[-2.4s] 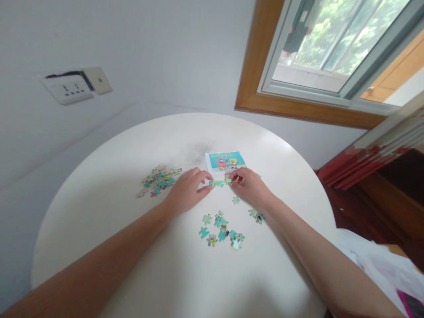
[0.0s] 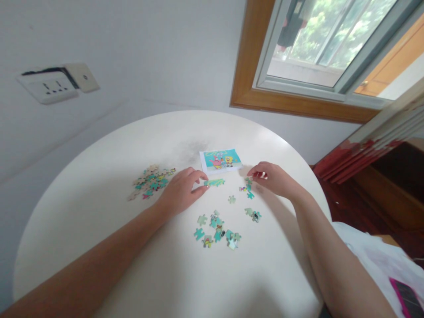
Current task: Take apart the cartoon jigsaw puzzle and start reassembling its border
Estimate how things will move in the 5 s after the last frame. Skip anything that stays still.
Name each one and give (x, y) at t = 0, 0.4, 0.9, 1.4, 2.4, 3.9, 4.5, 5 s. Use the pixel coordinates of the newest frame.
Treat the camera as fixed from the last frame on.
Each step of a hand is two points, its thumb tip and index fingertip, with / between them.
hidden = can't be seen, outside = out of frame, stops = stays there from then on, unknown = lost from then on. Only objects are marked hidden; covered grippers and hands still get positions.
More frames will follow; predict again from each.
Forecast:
grey-green patterned puzzle piece: (215, 215) (215, 215) (216, 217) (222, 208) stops
light teal puzzle piece: (232, 244) (232, 244) (232, 244) (232, 244) (228, 187) (232, 177) (235, 188) (237, 189)
right hand: (257, 179)/(249, 178) (248, 185)/(241, 186) (222, 215)/(215, 215) (231, 209)/(224, 210) (233, 185)/(234, 188) (236, 176)/(239, 181) (236, 186)/(242, 187) (266, 177)/(260, 178)

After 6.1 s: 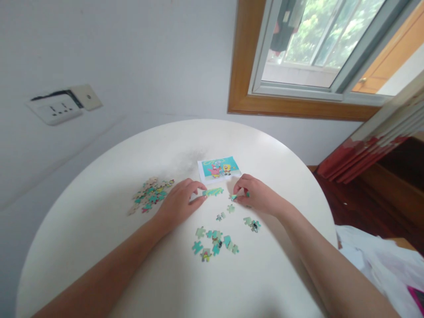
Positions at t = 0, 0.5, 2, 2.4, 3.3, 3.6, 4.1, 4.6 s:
grey-green patterned puzzle piece: (221, 216) (221, 216) (226, 204) (228, 203) (231, 196) (230, 220) stops
light teal puzzle piece: (233, 197) (228, 185) hidden (238, 197) hidden hidden (238, 197) (238, 197)
right hand: (239, 198)/(235, 196) (233, 188)/(229, 185) (228, 203)/(232, 204) (241, 195)/(234, 195) (234, 198)/(232, 195) (232, 223)/(231, 218) (261, 191)/(257, 190) (261, 187)/(259, 191)

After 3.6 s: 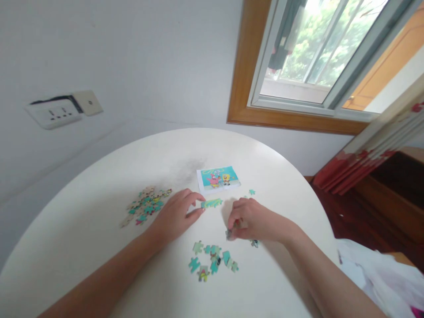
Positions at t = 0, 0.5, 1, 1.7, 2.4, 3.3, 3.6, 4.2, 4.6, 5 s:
teal puzzle piece: hidden (257, 203) (257, 198) (259, 194) hidden (260, 197) stops
puzzle piece with black patch: (254, 242) (254, 242) (254, 242) (254, 242) (254, 242) (252, 229) (257, 215) stops
turquoise puzzle piece: hidden (215, 249) (215, 249) (215, 249) (215, 249) (215, 249) (215, 249) (210, 248) (213, 243) (219, 230)
pale green puzzle piece: hidden hidden hidden hidden hidden hidden hidden hidden (215, 250) (224, 237)
right hand: (232, 237)/(231, 232) (261, 203)/(257, 201) (261, 198)/(259, 203) (264, 194)/(259, 192) (257, 205)/(247, 204) (259, 233)/(255, 234) (264, 215)/(262, 220) (218, 248)/(211, 254) (220, 241)/(215, 240) (224, 232)/(215, 236)

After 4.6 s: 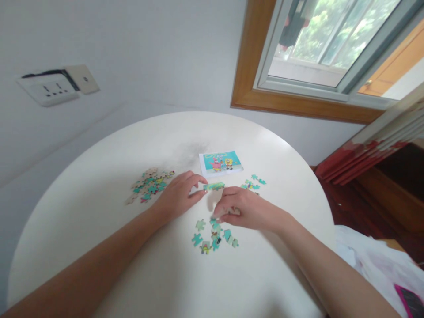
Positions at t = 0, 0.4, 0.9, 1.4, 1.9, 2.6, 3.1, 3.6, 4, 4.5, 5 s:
turquoise puzzle piece: (214, 222) (220, 211) stops
pale green puzzle piece: (216, 228) (225, 217) (222, 213) hidden hidden (219, 214) stops
puzzle piece with brown and black tips: (217, 237) (217, 237) (217, 237) (217, 237) (213, 216) stops
right hand: (221, 220)/(216, 219) (226, 212)/(217, 216) (234, 214)/(218, 213) (229, 233)/(218, 234) (223, 218)/(210, 219) (246, 222)/(241, 232) (261, 177)/(249, 176) (270, 174)/(258, 172) (260, 181)/(251, 180) (251, 189)/(244, 187) (251, 189)/(247, 189)

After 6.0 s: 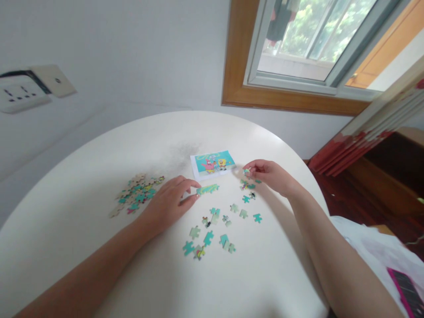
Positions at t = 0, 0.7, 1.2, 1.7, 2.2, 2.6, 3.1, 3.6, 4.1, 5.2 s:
right hand: (249, 175)/(244, 172) (246, 173)/(243, 173) (246, 175)/(240, 172) (259, 175)/(249, 174) (257, 176)/(249, 177) (256, 176)/(248, 174) (257, 176)/(249, 176) (256, 176)/(249, 176) (257, 176)/(249, 176) (239, 216)/(229, 213)

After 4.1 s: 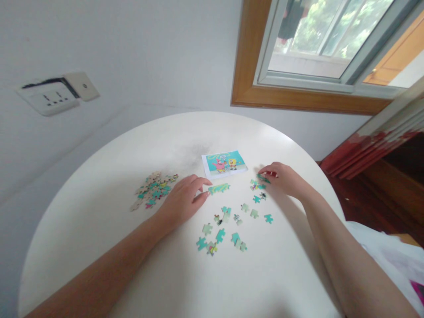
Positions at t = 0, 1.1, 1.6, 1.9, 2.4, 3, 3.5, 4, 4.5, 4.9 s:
turquoise puzzle piece: (227, 210) (227, 210) (227, 210) (227, 210) (227, 210) (225, 210) (233, 207) stops
right hand: (268, 177)/(259, 176) (251, 215)/(240, 211) (246, 220)/(237, 221) (252, 213)/(239, 217) (249, 208)/(245, 216) (233, 222)/(218, 223) (243, 206)/(234, 212) (252, 197)/(241, 201) (274, 177)/(263, 177) (275, 178)/(266, 178)

